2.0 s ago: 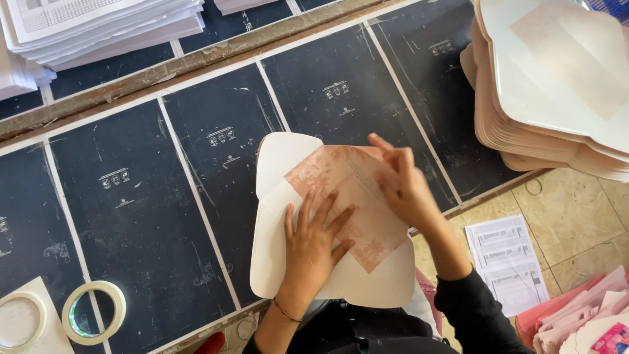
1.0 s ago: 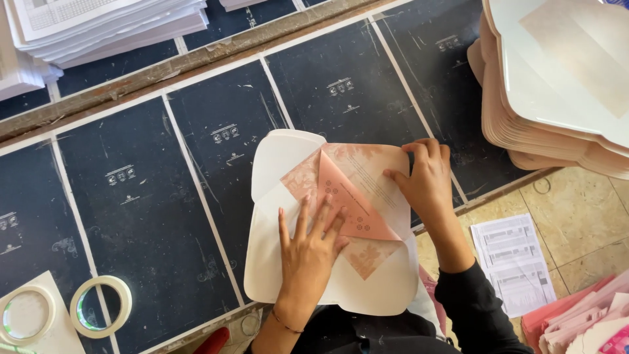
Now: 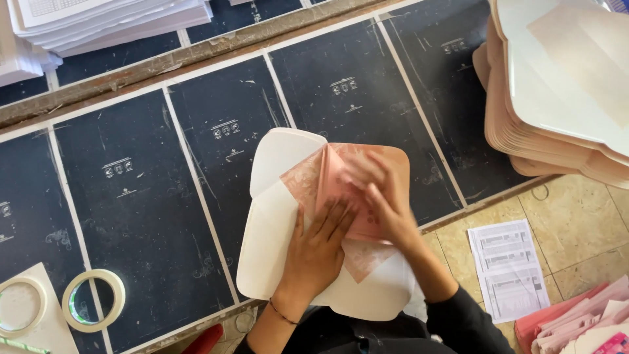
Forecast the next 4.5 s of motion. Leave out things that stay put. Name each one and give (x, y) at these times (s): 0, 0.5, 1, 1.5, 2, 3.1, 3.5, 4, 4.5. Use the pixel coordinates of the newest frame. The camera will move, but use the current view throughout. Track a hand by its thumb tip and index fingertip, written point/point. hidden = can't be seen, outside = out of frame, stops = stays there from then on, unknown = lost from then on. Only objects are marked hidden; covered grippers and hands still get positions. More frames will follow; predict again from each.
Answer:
small stack of pink and white envelope blanks: (329, 224) (326, 228) (327, 226) (327, 229) (322, 232) (318, 239) (314, 243) (306, 245) (317, 239)
left hand: (336, 239)/(355, 207) (335, 233)/(355, 210) (346, 249)/(346, 216) (338, 233)/(356, 211) (347, 212)/(362, 210) (356, 216)/(368, 202) (333, 220)/(345, 223) (321, 239)/(337, 219) (362, 209)/(353, 215)
right hand: (370, 188)/(365, 154) (393, 169)/(408, 153) (350, 202)/(361, 187) (369, 202)/(362, 163) (393, 171)/(404, 151) (383, 176)/(388, 153) (390, 175)/(403, 157) (342, 215)/(333, 193) (386, 177)/(398, 153)

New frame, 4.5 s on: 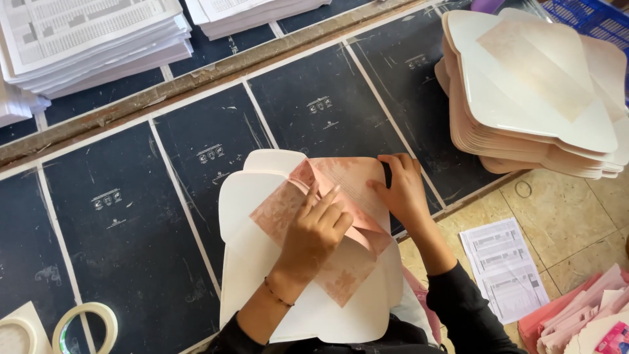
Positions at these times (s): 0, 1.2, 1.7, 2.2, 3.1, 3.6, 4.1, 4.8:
small stack of pink and white envelope blanks: (310, 248) (303, 247) (314, 243) (300, 252) (314, 237) (300, 249) (291, 248) (324, 237)
left hand: (349, 214)/(341, 220) (337, 222)/(338, 223) (358, 204)/(356, 207) (323, 229)/(330, 234) (360, 191)/(366, 191) (319, 217)/(325, 232) (322, 236)/(325, 235) (351, 192)/(374, 161)
right hand: (372, 183)/(381, 159) (355, 191)/(341, 189) (374, 180)/(380, 160) (353, 195)/(357, 192) (370, 185)/(377, 158) (367, 179)/(381, 167) (328, 221)/(321, 187) (434, 181)/(410, 173)

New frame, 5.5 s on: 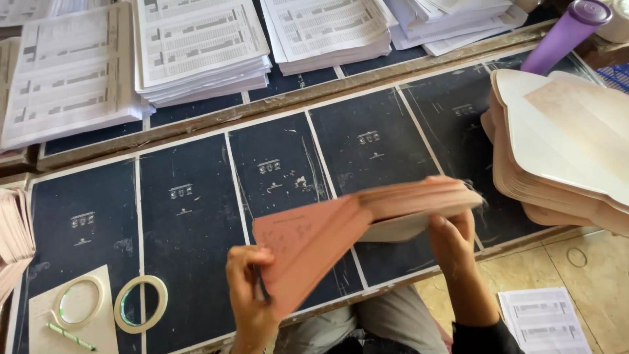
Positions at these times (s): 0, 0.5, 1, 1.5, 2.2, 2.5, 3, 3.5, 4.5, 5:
small stack of pink and white envelope blanks: (359, 224) (363, 213) (380, 229) (388, 234) (371, 217) (326, 250) (321, 256) (320, 252) (314, 260) (313, 259)
left hand: (284, 279)/(268, 262) (291, 235)/(284, 208) (315, 240)/(298, 206) (316, 235)/(312, 216) (294, 223)/(298, 213) (280, 224)/(257, 189) (359, 260)/(354, 238) (354, 256)/(352, 238) (332, 255)/(356, 230) (349, 254)/(353, 233)
right hand: (438, 217)/(434, 179) (453, 215)/(459, 163) (459, 222)/(469, 163) (441, 272)/(556, 169) (451, 201)/(463, 179) (380, 206)/(387, 205) (397, 212)/(407, 204) (401, 210)/(404, 198) (394, 222)/(408, 208) (400, 219)/(411, 204)

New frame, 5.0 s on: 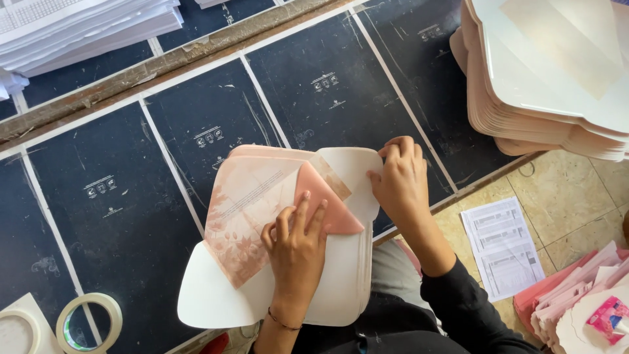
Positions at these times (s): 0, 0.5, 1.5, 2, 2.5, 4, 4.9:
small stack of pink and white envelope blanks: (285, 237) (282, 237) (278, 241) (274, 242) stops
left hand: (324, 225)/(325, 203) (325, 225)/(317, 202) (314, 220)/(332, 202) (302, 226)/(305, 213) (320, 235)/(319, 203) (310, 232)/(320, 201) (327, 235)/(307, 206)
right hand: (373, 175)/(384, 157) (318, 193)/(330, 191) (368, 181)/(380, 158) (333, 180)/(347, 178) (317, 239)/(315, 172) (367, 180)/(380, 162) (313, 228)/(319, 188)

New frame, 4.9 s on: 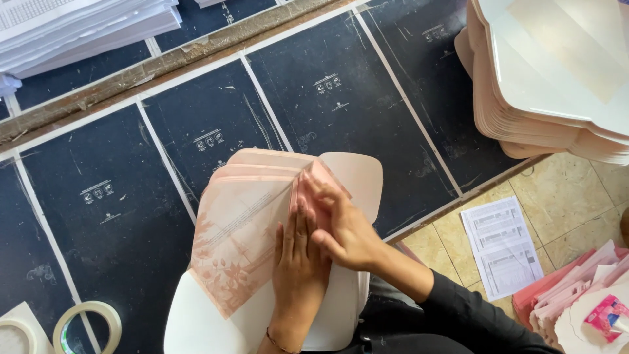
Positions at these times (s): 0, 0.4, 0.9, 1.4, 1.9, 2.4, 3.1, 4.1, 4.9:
small stack of pink and white envelope blanks: (275, 253) (275, 257) (273, 261) (265, 264) (264, 266) (284, 266) (329, 242) (330, 259) (304, 230)
left hand: (329, 240)/(309, 212) (319, 220)/(347, 199) (315, 220)/(332, 217) (309, 243)/(316, 208) (309, 243)/(320, 212) (333, 192)/(333, 199) (219, 324)/(226, 332) (245, 315)/(243, 259) (293, 233)/(273, 195)
right hand: (316, 235)/(320, 193) (356, 183)/(343, 165) (356, 187)/(376, 163) (331, 190)/(343, 185) (322, 224)/(317, 174) (399, 190)/(374, 156) (435, 209)/(442, 154) (460, 255)/(419, 173) (375, 178)/(385, 165)

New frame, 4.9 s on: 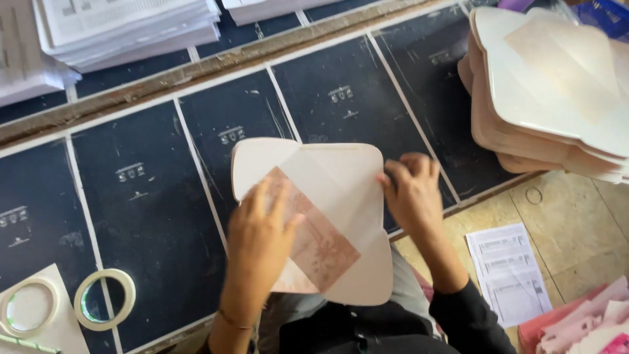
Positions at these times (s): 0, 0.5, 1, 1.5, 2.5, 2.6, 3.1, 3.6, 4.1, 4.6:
small stack of pink and white envelope blanks: (311, 218) (311, 221) (312, 218) (309, 219) (305, 224) (305, 224) (303, 225) (302, 230) stops
left hand: (301, 218)/(286, 181) (323, 234)/(316, 199) (328, 231)/(317, 194) (325, 237)/(309, 193) (321, 239)/(314, 207) (323, 237)/(315, 207) (323, 243)/(322, 205) (311, 230)/(329, 206) (324, 251)/(316, 210) (322, 253)/(311, 222)
right hand: (380, 177)/(389, 166) (365, 168)/(377, 146) (346, 175)/(358, 166) (307, 221)/(302, 171) (348, 172)/(359, 165) (329, 198)/(332, 174) (334, 186)/(323, 155) (361, 174)/(374, 149) (339, 182)/(352, 168) (298, 231)/(295, 178)

